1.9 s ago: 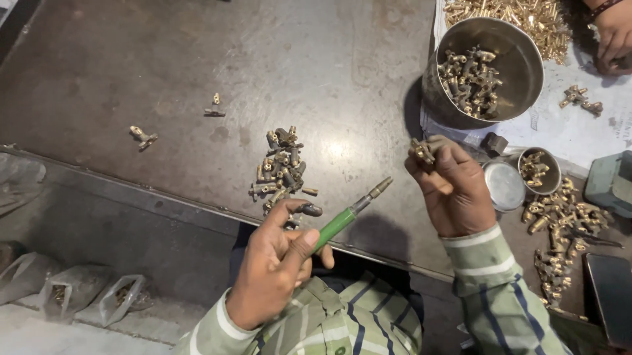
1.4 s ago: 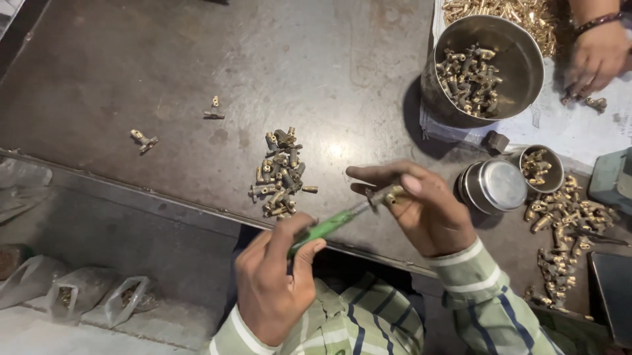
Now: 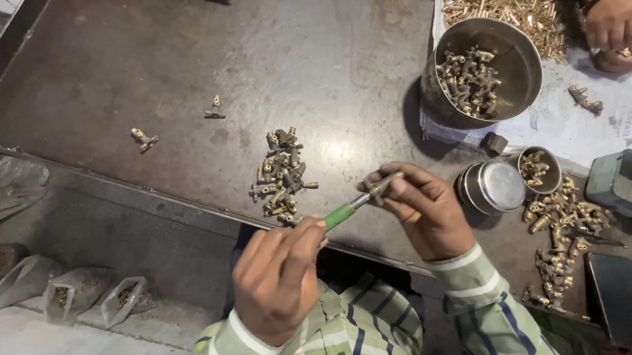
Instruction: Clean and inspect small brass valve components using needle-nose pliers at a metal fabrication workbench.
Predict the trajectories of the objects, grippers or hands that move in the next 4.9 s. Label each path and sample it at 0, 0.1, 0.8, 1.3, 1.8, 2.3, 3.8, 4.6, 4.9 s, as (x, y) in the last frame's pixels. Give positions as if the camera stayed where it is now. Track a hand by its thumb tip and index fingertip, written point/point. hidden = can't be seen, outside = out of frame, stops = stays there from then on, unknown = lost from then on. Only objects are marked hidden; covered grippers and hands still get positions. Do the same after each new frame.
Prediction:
green-handled tool: (336, 217) (328, 228) (331, 236) (335, 230) (329, 233) (324, 234) (272, 228) (309, 235) (302, 240)
brass valve body: (381, 185) (380, 189) (382, 199) (405, 174) (390, 201) (377, 197) hidden hidden hidden
small tapered brass plug: hidden hidden hidden hidden hidden hidden (340, 184) (351, 193) (340, 200)
left hand: (317, 236)/(315, 219) (325, 240)/(310, 216) (313, 243)/(308, 213) (317, 240)/(306, 207) (319, 245)/(305, 218) (309, 242)/(299, 207) (262, 239)/(248, 219) (301, 245)/(286, 221) (291, 252)/(279, 227)
right hand: (403, 180)/(385, 168) (396, 187)/(381, 168) (395, 197)/(383, 190) (428, 170)/(407, 164) (414, 183)/(385, 179) (389, 199)/(377, 188) (344, 197)/(347, 186) (360, 198)/(349, 192) (341, 221)/(333, 216)

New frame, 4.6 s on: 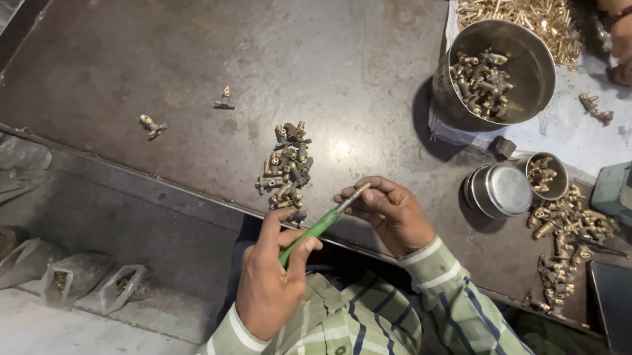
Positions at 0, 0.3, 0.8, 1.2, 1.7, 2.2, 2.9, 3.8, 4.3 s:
green-handled tool: (318, 228) (311, 233) (237, 212) (268, 217) (306, 226) (277, 251) (397, 234) (413, 246) (418, 241)
small tapered brass plug: (361, 188) (350, 195) (260, 164) (297, 176) hidden hidden (384, 161) (362, 179) (363, 177)
brass valve body: hidden hidden hidden (329, 151) (340, 189) (313, 217) hidden hidden hidden
left hand: (310, 237)/(296, 212) (299, 243)/(287, 218) (227, 231)/(209, 212) (258, 230)/(240, 209) (303, 236)/(285, 209) (270, 263)/(258, 240) (350, 231)/(339, 183) (312, 202)/(361, 160) (312, 205)/(356, 155)
right hand: (369, 194)/(358, 188) (349, 216)/(340, 210) (319, 150)/(322, 147) (333, 157)/(333, 152) (348, 208)/(349, 197) (340, 199)/(335, 189) (395, 201)/(377, 187) (389, 202)/(368, 192) (397, 191)/(364, 188)

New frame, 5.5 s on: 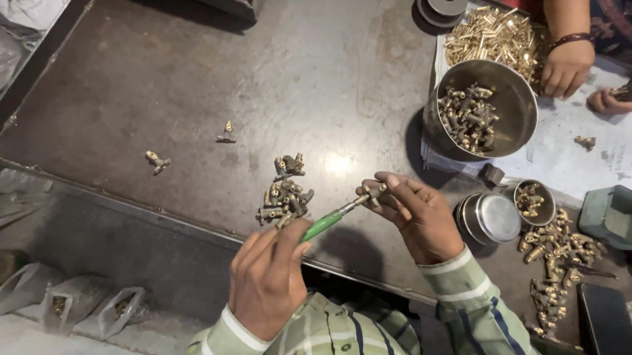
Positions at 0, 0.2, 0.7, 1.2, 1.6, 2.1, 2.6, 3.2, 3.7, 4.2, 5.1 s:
green-handled tool: (322, 224) (320, 228) (310, 243) (310, 242) (315, 235) (316, 251) (324, 250) (331, 244) (333, 248) (331, 247) (329, 245)
brass valve body: (375, 192) (368, 198) (357, 212) (354, 212) (351, 207) (362, 226) (359, 209) (366, 208) (383, 222) (373, 209) (363, 217)
left hand: (301, 245)/(304, 221) (302, 244)/(302, 216) (290, 251)/(285, 225) (294, 252)/(287, 223) (287, 255)/(295, 235) (298, 259)/(290, 236) (307, 261)/(304, 238) (326, 250)/(320, 230) (323, 251)/(315, 227) (326, 253)/(313, 225) (320, 259)/(315, 240)
right hand: (397, 177)/(378, 175) (380, 195)/(363, 182) (367, 212)/(357, 199) (360, 207)/(348, 206) (366, 187)/(349, 207) (376, 210)/(378, 219) (370, 206)/(362, 197) (381, 202)/(369, 199) (399, 211)/(398, 214) (384, 212)/(375, 203) (386, 202)/(369, 203)

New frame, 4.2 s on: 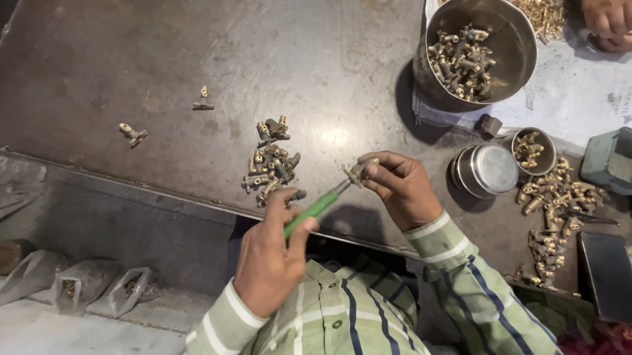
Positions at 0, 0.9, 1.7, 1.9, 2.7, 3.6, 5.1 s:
green-handled tool: (313, 211) (308, 208) (308, 207) (312, 209) (334, 190) (245, 215) (298, 248)
brass valve body: (359, 172) (349, 180) (371, 162) (357, 174) hidden hidden hidden
brass valve body: hidden hidden hidden hidden hidden (275, 129) (331, 212)
left hand: (308, 218)/(293, 190) (300, 223)/(292, 204) (305, 219)/(286, 204) (307, 220)/(295, 205) (331, 198)/(323, 170) (241, 226)/(220, 208) (287, 270)/(282, 249)
right hand: (370, 173)/(361, 165) (371, 162)/(355, 165) (387, 155)/(383, 145) (374, 169)/(368, 156) (404, 162)/(382, 166) (286, 134)/(277, 118) (335, 222)/(336, 220)

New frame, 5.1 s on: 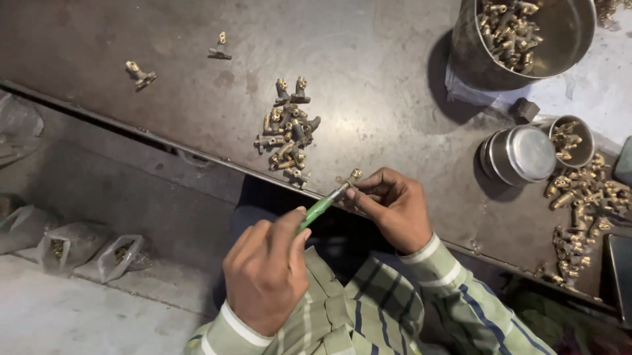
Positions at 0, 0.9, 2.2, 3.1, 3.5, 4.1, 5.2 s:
green-handled tool: (316, 210) (315, 217) (429, 268) (430, 270) (432, 270) (422, 266) (346, 204)
brass valve body: (352, 180) (350, 186) hidden hidden hidden hidden (429, 167)
left hand: (301, 234)/(299, 209) (309, 228)/(301, 202) (343, 229)/(376, 172) (325, 207)/(385, 163) (309, 198)/(374, 170) (353, 222)/(385, 170) (322, 217)/(315, 196)
right hand: (355, 192)/(355, 190) (365, 171)/(350, 167) (406, 227)/(387, 201) (408, 225)/(389, 202) (414, 225)/(394, 200) (405, 225)/(393, 196) (457, 159)/(433, 151)

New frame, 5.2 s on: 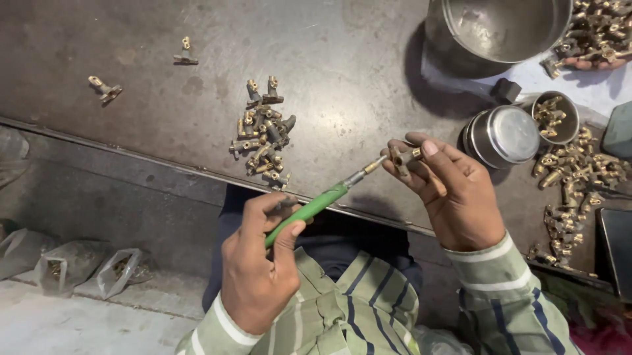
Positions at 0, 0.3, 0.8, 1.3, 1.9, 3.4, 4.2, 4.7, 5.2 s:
green-handled tool: (318, 204) (329, 206) (319, 219) (327, 227) (329, 214) (324, 216) (328, 199) (320, 225) (314, 214)
brass valve body: (405, 157) (392, 168) (379, 191) (386, 192) (375, 167) (377, 175) (405, 146) (388, 192) (385, 172)
left hand: (295, 220)/(284, 199) (313, 218)/(306, 198) (294, 227)/(287, 196) (307, 236)/(303, 211) (311, 227)/(309, 206) (311, 227)/(302, 191) (317, 216)/(307, 195) (320, 229)/(302, 192) (312, 222)/(289, 186)
right hand: (432, 147)/(408, 140) (409, 168)/(389, 143) (404, 186)/(395, 164) (397, 185)/(386, 160) (390, 165)/(378, 164) (389, 176)/(379, 165) (425, 148)/(405, 137) (423, 190)/(392, 178) (395, 177)/(386, 160)

